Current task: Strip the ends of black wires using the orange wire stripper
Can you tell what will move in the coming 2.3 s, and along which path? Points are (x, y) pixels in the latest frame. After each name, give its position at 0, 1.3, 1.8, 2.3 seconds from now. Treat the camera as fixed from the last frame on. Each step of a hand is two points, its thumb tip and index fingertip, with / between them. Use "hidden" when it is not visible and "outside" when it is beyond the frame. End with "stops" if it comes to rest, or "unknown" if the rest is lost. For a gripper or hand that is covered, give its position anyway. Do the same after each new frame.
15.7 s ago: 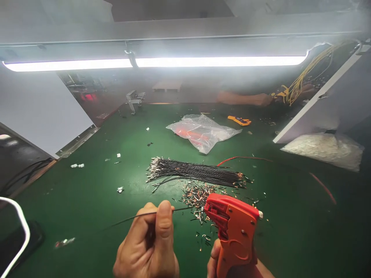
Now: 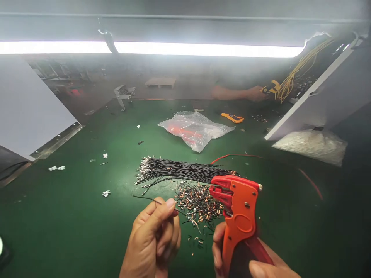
orange wire stripper: hidden (248, 217) (259, 210) (261, 208)
black wire with metal terminal: (158, 202) (174, 211) (171, 208) (187, 215)
left hand: (175, 196)/(171, 222) (207, 215)/(204, 234) (204, 213)/(202, 220) (221, 231)/(222, 230)

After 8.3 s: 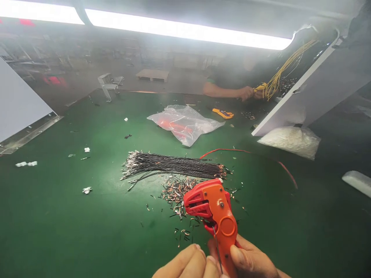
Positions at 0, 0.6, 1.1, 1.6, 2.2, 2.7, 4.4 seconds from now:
orange wire stripper: (223, 219) (217, 218) (225, 202) (238, 202) (236, 200) (233, 197) (228, 198)
black wire with metal terminal: hidden hidden (147, 199) (176, 206) (172, 207) (169, 218) hidden
right hand: (231, 249)/(217, 277) (227, 256)/(217, 264) (233, 232)/(208, 237) (241, 240)/(208, 222) (239, 236)/(212, 228) (237, 228)/(211, 224) (241, 240)/(212, 234)

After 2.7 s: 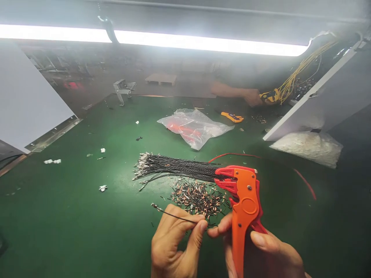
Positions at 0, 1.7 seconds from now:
left hand: (197, 222)/(204, 225) (182, 204)/(184, 221)
right hand: (251, 234)/(223, 228) (255, 246)/(224, 238)

